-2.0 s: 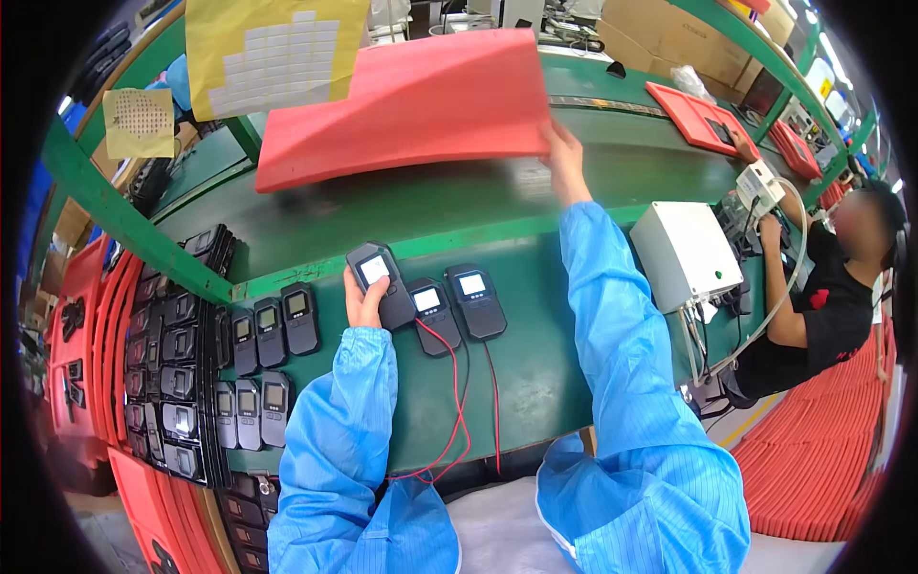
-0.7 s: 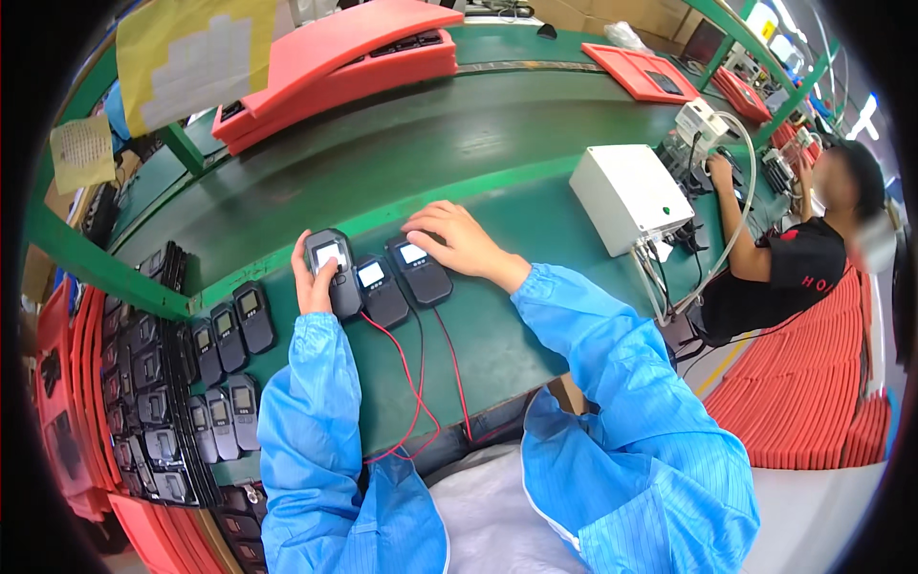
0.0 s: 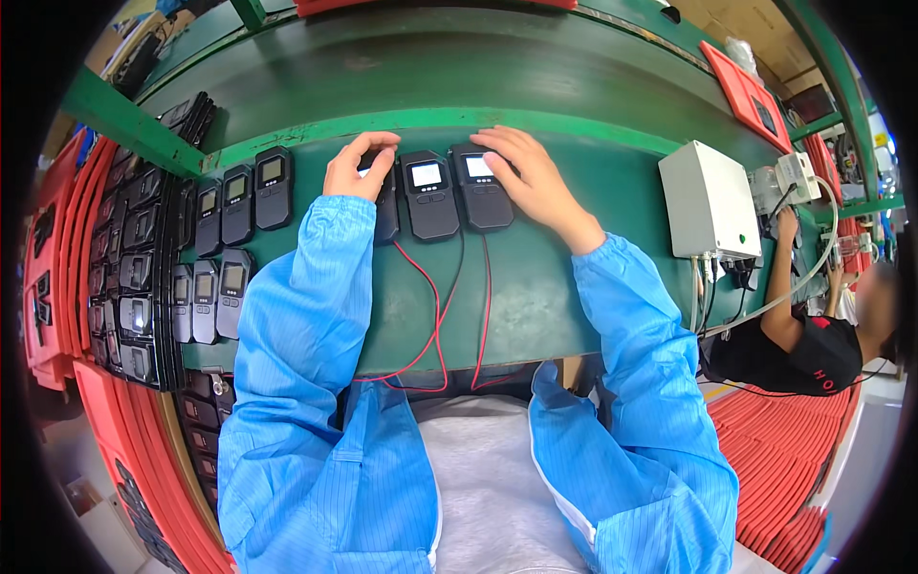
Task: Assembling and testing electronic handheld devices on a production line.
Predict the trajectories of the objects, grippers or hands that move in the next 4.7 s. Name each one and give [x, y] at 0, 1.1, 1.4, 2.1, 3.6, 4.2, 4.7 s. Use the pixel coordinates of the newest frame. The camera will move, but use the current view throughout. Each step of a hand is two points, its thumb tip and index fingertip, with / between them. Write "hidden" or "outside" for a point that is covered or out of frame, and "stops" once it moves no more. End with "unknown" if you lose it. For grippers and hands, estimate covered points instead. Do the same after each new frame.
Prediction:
left hand: [387, 152]/[390, 140] [403, 154]/[406, 148] [405, 153]/[412, 146] [412, 148]/[416, 143] [410, 152]/[414, 143] [404, 155]/[408, 146] [398, 156]/[403, 146]

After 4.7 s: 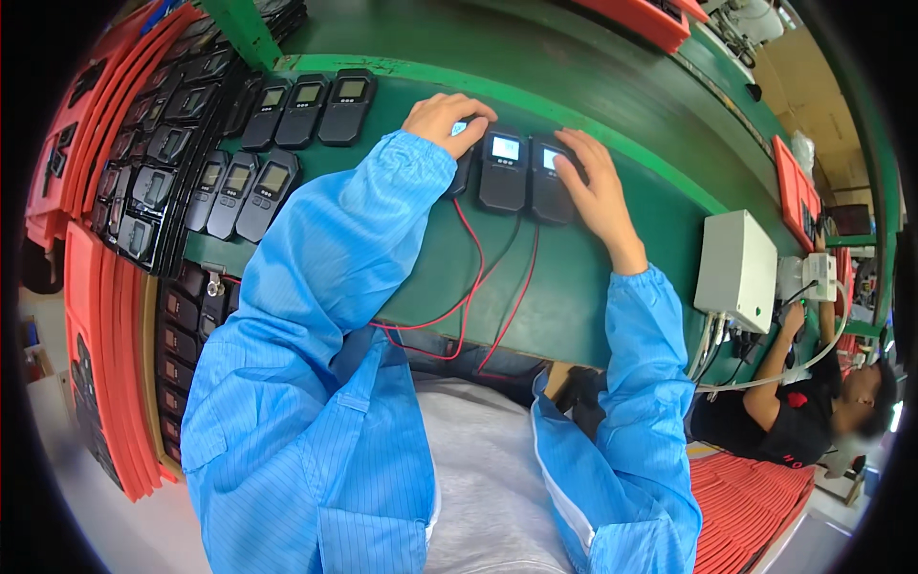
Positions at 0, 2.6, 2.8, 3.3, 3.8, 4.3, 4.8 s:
black handheld device: [552, 179] [552, 179] [552, 179] [552, 179] [558, 184] [581, 169] [583, 166]
left hand: [481, 124]/[487, 117] [484, 128]/[489, 120] [483, 129]/[487, 121] [483, 134]/[488, 122] [492, 142]/[493, 121] [498, 155]/[494, 120] [491, 151]/[489, 118]

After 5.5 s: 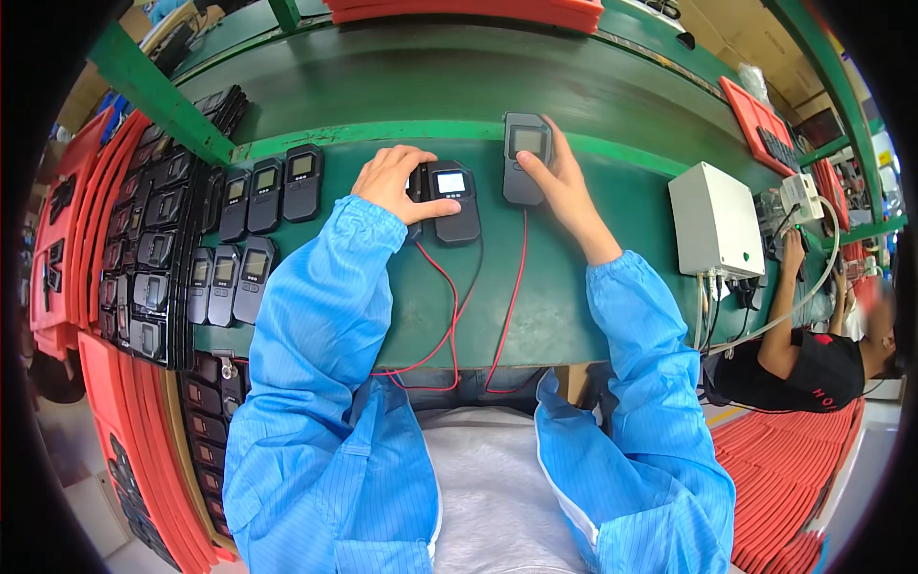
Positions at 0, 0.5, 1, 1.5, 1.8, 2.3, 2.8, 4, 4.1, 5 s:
black handheld device: [415, 198] [415, 198] [415, 198] [415, 198] [415, 198] [415, 198] [402, 200] [431, 232] [439, 231] [455, 242]
black handheld device: [455, 202] [456, 214] [466, 211] [462, 230] [459, 231] [470, 237] [474, 212] [474, 193] stops
red test lead with yellow plug: [456, 304] [456, 304] [456, 304] [456, 304] [456, 304] [456, 304] [456, 304] [494, 324] [503, 324] [495, 339]
left hand: [452, 206]/[431, 156] [452, 232]/[434, 170] [465, 212]/[452, 156] [466, 213]/[452, 164] [475, 220]/[461, 175] [477, 219]/[469, 175] [394, 198]/[381, 143] [432, 168]/[440, 171] [437, 165]/[445, 170] [466, 204]/[466, 197]
right hand: [523, 154]/[535, 121] [527, 164]/[547, 120] [536, 166]/[547, 128] [443, 266]/[442, 254] [451, 262]/[448, 244] [458, 265]/[459, 269] [461, 234]/[465, 238] [477, 209]/[475, 168] [477, 223]/[472, 182] [450, 275]/[450, 263]

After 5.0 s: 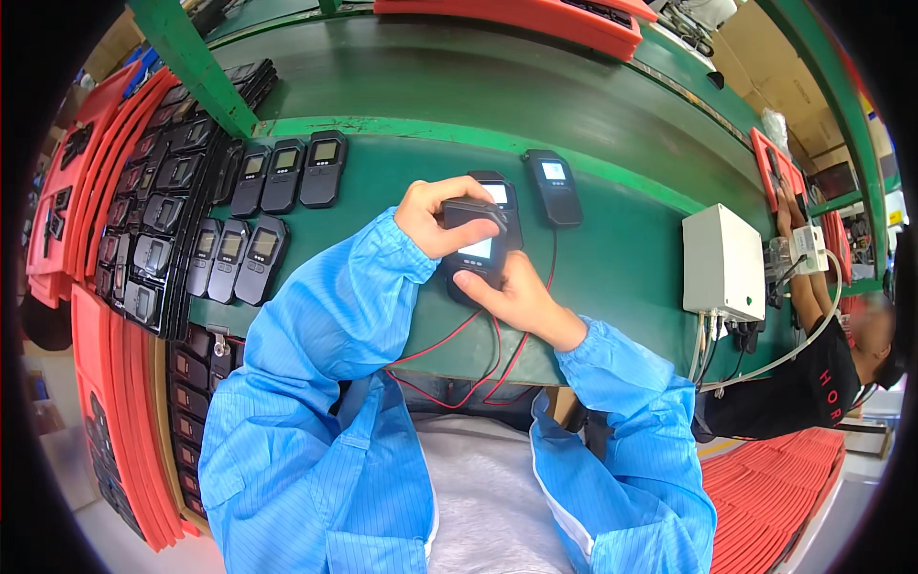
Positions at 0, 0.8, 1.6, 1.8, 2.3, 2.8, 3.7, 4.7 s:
left hand: [488, 215]/[488, 208] [482, 232]/[474, 228] [485, 214]/[467, 214] [487, 215]/[469, 215] [486, 215]/[468, 212] [487, 214]/[477, 208] stops
right hand: [460, 282]/[461, 270] [465, 286]/[478, 285] [468, 275]/[474, 273] [471, 276]/[475, 271] [469, 275]/[473, 273] [471, 271]/[475, 271] [471, 270]/[479, 277] [470, 273]/[474, 272]

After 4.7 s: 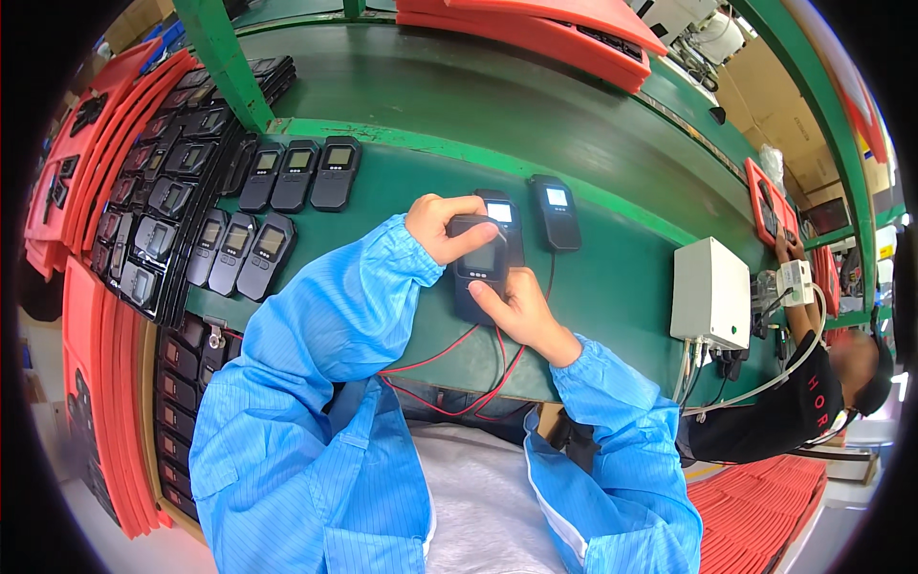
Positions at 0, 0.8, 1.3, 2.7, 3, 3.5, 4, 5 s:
black handheld device: [479, 267] [483, 267] [527, 229] [533, 213] [481, 159] [499, 113] stops
black handheld device: [334, 174] [334, 174] [334, 174] [334, 174] [334, 174] [334, 174] [334, 174] [446, 166]
red test lead with yellow plug: [503, 363] [504, 364] [517, 338] [505, 353] [499, 359] [507, 358] [508, 357] [509, 348]
left hand: [494, 234]/[484, 226] [493, 236]/[485, 227] [500, 258]/[511, 188] [483, 242]/[474, 166] [452, 179]/[430, 123] [446, 190]/[445, 161] [442, 195]/[444, 156] [444, 177]/[412, 106]
right hand: [472, 288]/[475, 287] [472, 289]/[476, 289] [522, 235]/[493, 246] [483, 256]/[489, 224] [456, 290]/[456, 255] [455, 299]/[451, 266] [454, 298]/[450, 271] [481, 263]/[487, 232]

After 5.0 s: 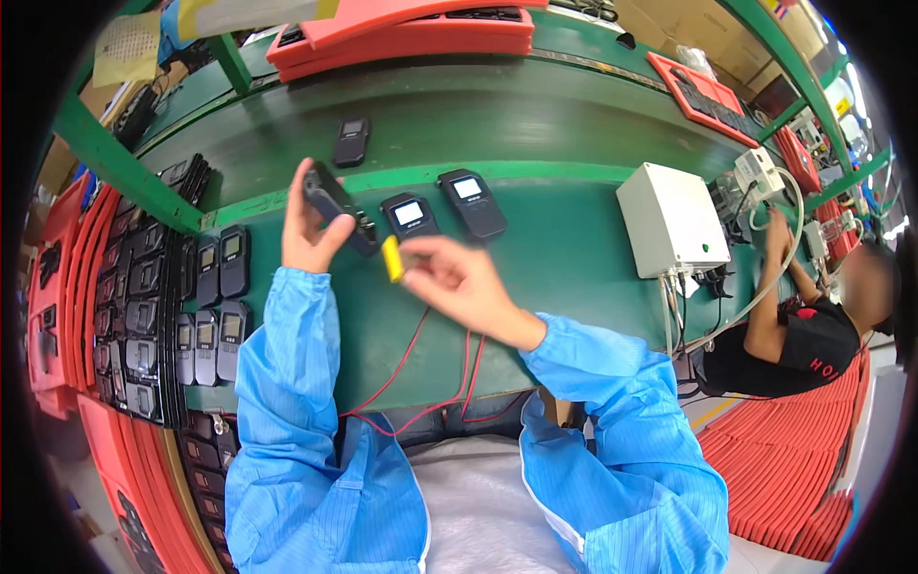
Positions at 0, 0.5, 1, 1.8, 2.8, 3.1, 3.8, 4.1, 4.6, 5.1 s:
black handheld device: [412, 224] [412, 224] [412, 224] [412, 224] hidden hidden hidden hidden [388, 241] [377, 252]
black handheld device: [339, 208] [374, 217] [385, 219] [393, 229] [428, 233] stops
left hand: [349, 216]/[302, 162] [398, 252]/[367, 185] [406, 261]/[378, 188] [417, 267]/[396, 195] [399, 245]/[394, 203] [402, 246]/[395, 202] [405, 248]/[398, 204] [402, 244]/[396, 203] [399, 247]/[389, 199] [386, 240]/[373, 200]
right hand: [411, 281]/[407, 251] [424, 267]/[428, 241] [421, 278]/[426, 245] [423, 289]/[442, 257] [435, 248]/[435, 251] [436, 246]/[434, 248] [443, 232]/[439, 236] [445, 225]/[432, 214] [444, 234]/[448, 186] [425, 253]/[433, 194]

